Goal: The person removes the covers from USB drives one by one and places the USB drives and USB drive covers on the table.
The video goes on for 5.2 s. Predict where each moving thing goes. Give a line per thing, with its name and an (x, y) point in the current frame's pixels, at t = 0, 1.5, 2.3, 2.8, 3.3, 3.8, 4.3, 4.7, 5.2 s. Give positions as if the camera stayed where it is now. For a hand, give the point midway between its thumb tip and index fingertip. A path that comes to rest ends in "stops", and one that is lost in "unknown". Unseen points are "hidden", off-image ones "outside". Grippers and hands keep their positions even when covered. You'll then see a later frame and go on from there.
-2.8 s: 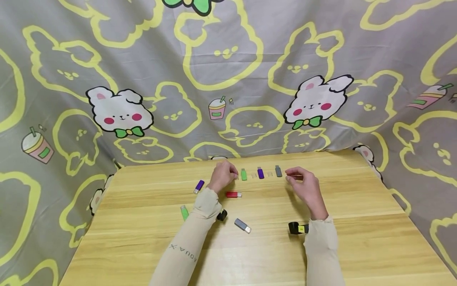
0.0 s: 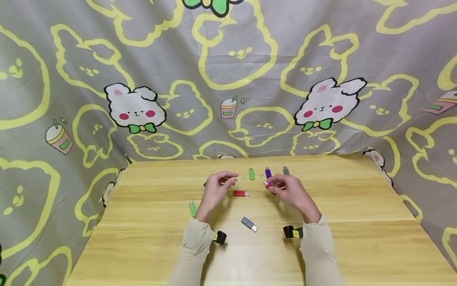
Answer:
red USB drive: (271, 188) (254, 189) (255, 189) (254, 189) (266, 188) (267, 184) (250, 173) (240, 171) (235, 172)
clear USB cover: (266, 184) (249, 184) (249, 185) (248, 185) (228, 177) (223, 175) (217, 174) stops
left hand: (237, 179) (249, 184) (249, 184) (250, 185) (232, 177) (223, 175) (217, 173) stops
right hand: (269, 187) (252, 189) (253, 189) (253, 191) (264, 190) (266, 183) (250, 170) (238, 166) (235, 168)

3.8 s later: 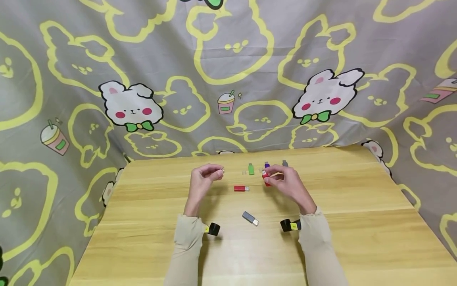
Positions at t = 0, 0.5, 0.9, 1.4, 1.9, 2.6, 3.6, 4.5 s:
red USB drive: (266, 179) (249, 169) (239, 166) (234, 168) stops
right hand: (265, 178) (250, 166) (237, 162) (234, 164) (236, 166) (239, 167) (245, 186) (242, 185)

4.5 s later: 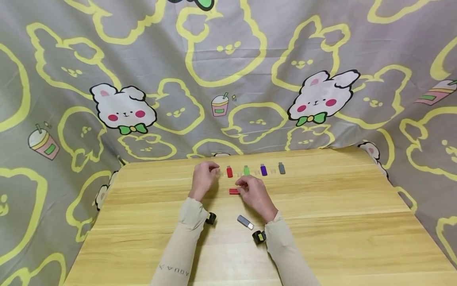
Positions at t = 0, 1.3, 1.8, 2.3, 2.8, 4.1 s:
red USB drive: (235, 191) (240, 188) (247, 176) (246, 175) (243, 176) (242, 181)
clear USB cover: hidden hidden hidden (239, 180) (235, 178) (228, 177)
left hand: (218, 169) (215, 173) (222, 174) (237, 179) (236, 179) (228, 177)
right hand: (237, 188) (240, 189) (245, 177) (245, 174) (242, 179) (242, 182)

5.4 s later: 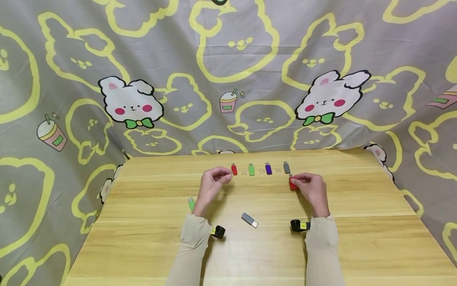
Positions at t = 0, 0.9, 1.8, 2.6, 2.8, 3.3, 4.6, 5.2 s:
gray USB drive: (248, 219) (248, 219) (248, 219) (248, 219) (248, 219) (248, 219) (246, 218) (254, 209)
clear USB cover: (231, 176) (244, 181) (280, 182) (283, 187) stops
left hand: (232, 176) (245, 182) (281, 182) (285, 185) (283, 181) (256, 175) (226, 171) (228, 173)
right hand: (294, 179) (295, 185) (309, 168) (309, 170) (308, 170) (296, 169) (246, 216) (252, 212)

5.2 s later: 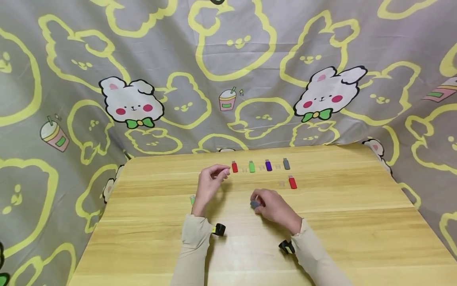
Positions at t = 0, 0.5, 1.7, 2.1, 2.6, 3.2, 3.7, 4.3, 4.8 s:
gray USB drive: (255, 205) (264, 175) (253, 173) (252, 174) (251, 178) (260, 176) (273, 171) (273, 181) (272, 182)
clear USB cover: hidden (263, 183) (244, 176) (243, 175) (245, 177) (223, 168) (224, 168) (228, 171) (231, 172)
left hand: (229, 170) (235, 172) (247, 174) (246, 175) (247, 176) (226, 169) (225, 169) (229, 171) (231, 173)
right hand: (253, 208) (260, 173) (252, 172) (251, 176) (251, 180) (263, 178) (274, 170) (274, 181) (273, 183)

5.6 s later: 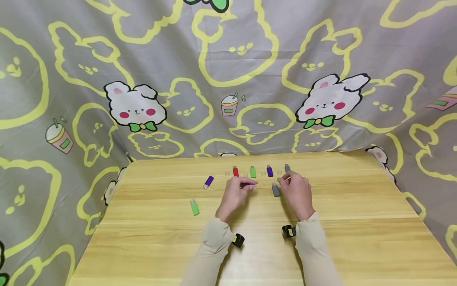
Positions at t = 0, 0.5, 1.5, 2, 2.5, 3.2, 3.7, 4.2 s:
clear USB cover: (256, 186) (268, 190) stops
left hand: (256, 186) (270, 189) (254, 176) (209, 166) (192, 168) (185, 168) stops
right hand: (282, 180) (291, 176) (288, 178) (277, 178) (249, 181) (207, 185) (206, 188) (211, 187)

